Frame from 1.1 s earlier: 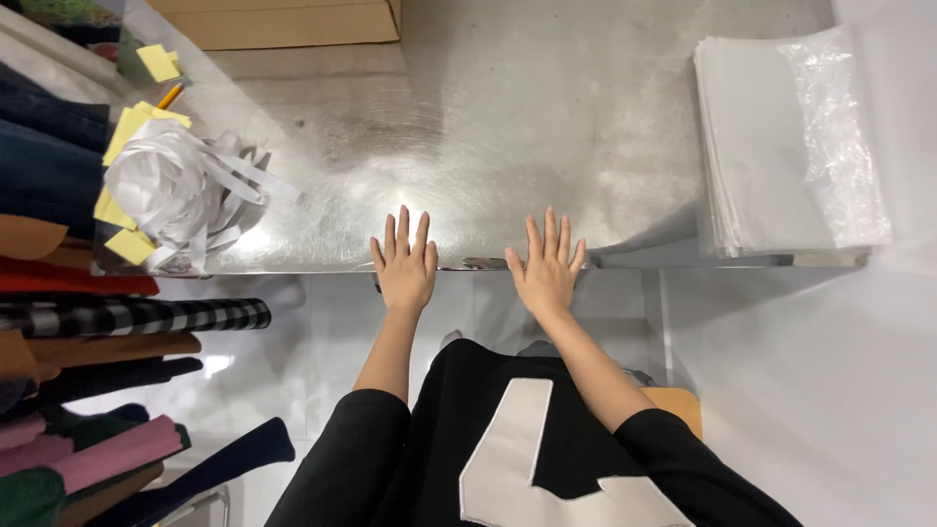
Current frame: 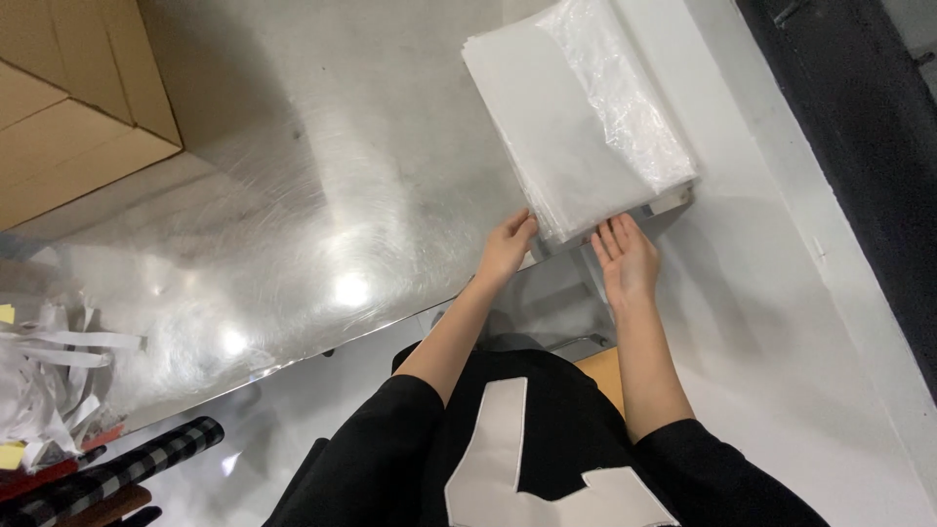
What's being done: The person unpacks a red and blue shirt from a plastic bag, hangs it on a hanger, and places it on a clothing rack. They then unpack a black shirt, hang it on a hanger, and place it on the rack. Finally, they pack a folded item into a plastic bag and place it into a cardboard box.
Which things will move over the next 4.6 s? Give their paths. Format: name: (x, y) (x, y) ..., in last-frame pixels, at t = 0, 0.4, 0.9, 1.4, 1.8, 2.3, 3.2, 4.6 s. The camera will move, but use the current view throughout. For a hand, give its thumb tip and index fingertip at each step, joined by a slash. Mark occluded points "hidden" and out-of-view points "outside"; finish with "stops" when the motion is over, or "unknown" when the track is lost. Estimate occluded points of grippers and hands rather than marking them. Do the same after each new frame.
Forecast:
stack of clear plastic bags: (580, 117) (580, 111) (576, 106) (517, 114) (388, 150) (277, 86) (263, 49) (263, 49)
left hand: (535, 218)/(527, 211) (545, 175)/(531, 185) (570, 170)/(537, 178) (502, 160)/(469, 171) (354, 188)/(340, 215) (163, 105)/(208, 146) (192, 134)/(224, 142) (296, 227)/(284, 202)
right hand: (629, 223)/(625, 218) (623, 208)/(614, 207) (664, 189)/(658, 200) (599, 143)/(634, 147) (449, 156)/(467, 136) (311, 99)/(331, 67) (298, 90)/(332, 83) (348, 193)/(345, 171)

